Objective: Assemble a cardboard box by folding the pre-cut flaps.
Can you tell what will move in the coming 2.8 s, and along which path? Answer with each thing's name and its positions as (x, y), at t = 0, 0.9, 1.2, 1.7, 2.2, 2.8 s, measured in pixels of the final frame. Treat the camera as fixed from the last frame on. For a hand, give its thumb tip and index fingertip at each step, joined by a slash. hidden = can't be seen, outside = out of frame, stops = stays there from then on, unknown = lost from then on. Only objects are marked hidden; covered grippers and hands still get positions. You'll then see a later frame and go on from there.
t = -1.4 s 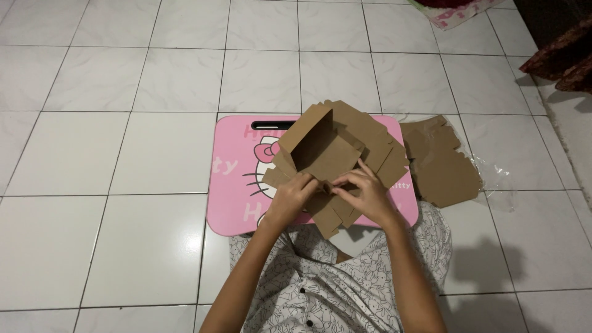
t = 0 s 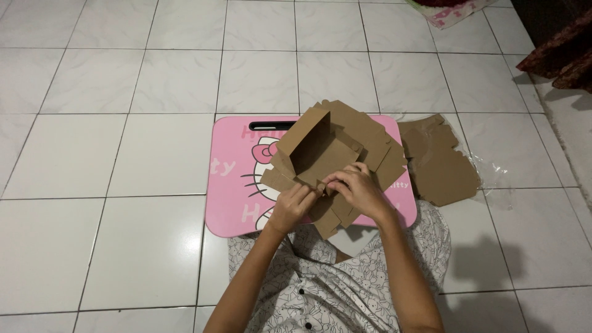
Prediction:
partly folded brown cardboard box: (320, 154) (319, 154) (319, 154) (319, 154) (307, 147) (312, 157)
left hand: (319, 192)/(315, 196) (315, 193)/(320, 188) (316, 191)/(322, 182) (319, 186)/(325, 181) (323, 178)/(324, 175) (316, 174)/(315, 173)
right hand: (331, 186)/(329, 184) (324, 184)/(322, 185) (322, 184)/(320, 182) (320, 184)/(322, 183) (350, 156)/(347, 144) (331, 161)/(337, 149)

